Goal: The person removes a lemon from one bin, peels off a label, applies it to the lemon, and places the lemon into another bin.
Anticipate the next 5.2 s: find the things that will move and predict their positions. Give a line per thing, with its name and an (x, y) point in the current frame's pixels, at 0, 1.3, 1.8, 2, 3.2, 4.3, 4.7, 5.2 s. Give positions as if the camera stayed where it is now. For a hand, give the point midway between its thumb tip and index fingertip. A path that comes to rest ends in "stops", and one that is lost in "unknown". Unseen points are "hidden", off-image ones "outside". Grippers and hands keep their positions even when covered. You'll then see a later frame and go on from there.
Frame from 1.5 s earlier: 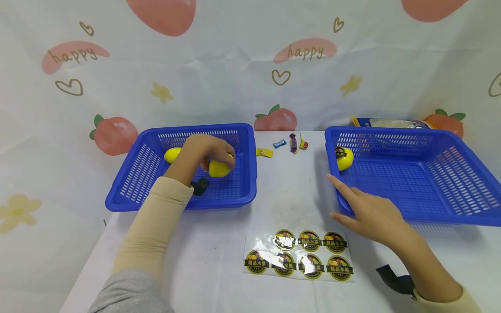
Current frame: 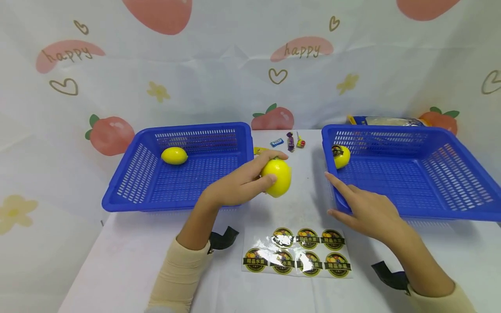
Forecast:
yellow lemon: (276, 177) (292, 207) (295, 203) (297, 204) stops
left hand: (280, 169) (295, 199) (295, 199) (296, 201) (289, 209) (277, 244) stops
right hand: (326, 195) (326, 194) (326, 194) (326, 194) (326, 194) (311, 243) (307, 248) (306, 250)

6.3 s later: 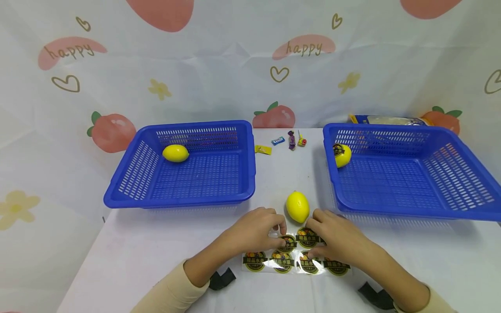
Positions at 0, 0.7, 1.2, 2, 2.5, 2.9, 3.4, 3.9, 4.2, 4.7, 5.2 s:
round black and gold sticker: (287, 243) (294, 224) (295, 205) (299, 200) (300, 200) (300, 200) (299, 201) stops
left hand: (282, 243) (285, 224) (285, 206) (290, 198) (292, 197) (292, 198) stops
right hand: (306, 248) (307, 248) (310, 236) (307, 206) (300, 204) (300, 202) (298, 200) stops

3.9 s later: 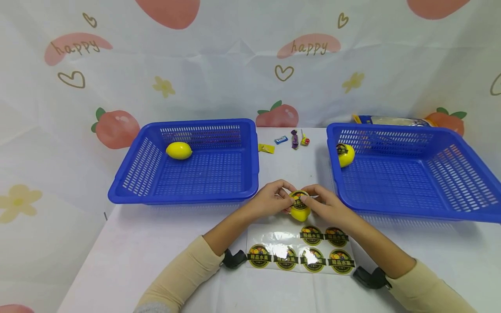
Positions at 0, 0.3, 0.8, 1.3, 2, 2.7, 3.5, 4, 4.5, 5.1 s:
left hand: (293, 198) (293, 198) (293, 199) (292, 199) (292, 200) (290, 201) (288, 201) (264, 182) (259, 177) (259, 177)
right hand: (299, 196) (299, 196) (300, 196) (300, 196) (301, 196) (301, 196) (300, 197) (297, 203) (295, 204) (294, 207)

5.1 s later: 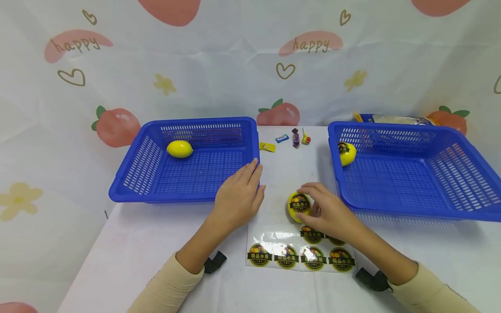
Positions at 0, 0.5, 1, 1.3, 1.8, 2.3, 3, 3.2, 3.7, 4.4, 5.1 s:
yellow lemon: (299, 207) (299, 209) (298, 208) (300, 208) (299, 207) (298, 207) (295, 208) (294, 206) (295, 204) (297, 203) (356, 141)
round black and gold sticker: (300, 203) (301, 204) (299, 205) (302, 205) (299, 203) (298, 203) (295, 206) (293, 204) (296, 201) (297, 201) (360, 135)
right hand: (295, 206) (297, 203) (295, 208) (298, 207) (297, 208) (292, 202) (292, 206) (292, 206) (290, 207) (293, 206) (353, 140)

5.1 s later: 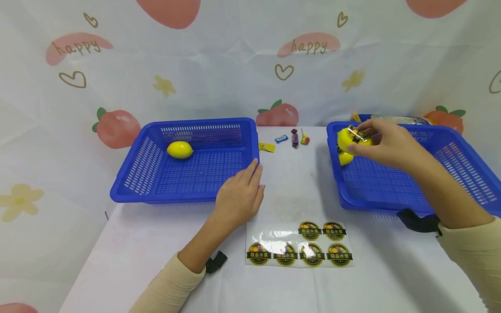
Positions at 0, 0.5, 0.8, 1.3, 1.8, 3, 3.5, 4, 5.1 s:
yellow lemon: (354, 141) (374, 140) (373, 146) (372, 155) stops
yellow lemon: (180, 150) (180, 150) (180, 150) (180, 150) (180, 150) (180, 150) (180, 150) (182, 158) (201, 151)
round black and gold sticker: (358, 135) (374, 133) (372, 138) (369, 145) (367, 152) hidden (370, 152) stops
right hand: (351, 140) (373, 137) unknown

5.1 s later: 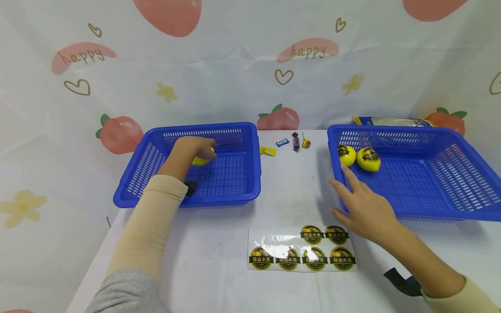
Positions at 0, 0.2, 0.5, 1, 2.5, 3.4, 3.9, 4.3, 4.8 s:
yellow lemon: (202, 156) (215, 151) (228, 144) (252, 153) (291, 203) (293, 200) (288, 198) stops
left hand: (211, 153) (225, 150) (234, 151) (257, 157) (295, 206) (302, 208) (308, 241) (302, 244) (304, 244)
right hand: (330, 197) (330, 196) (330, 197) (330, 197) (329, 195) (329, 197) (314, 234) (316, 239) (320, 244)

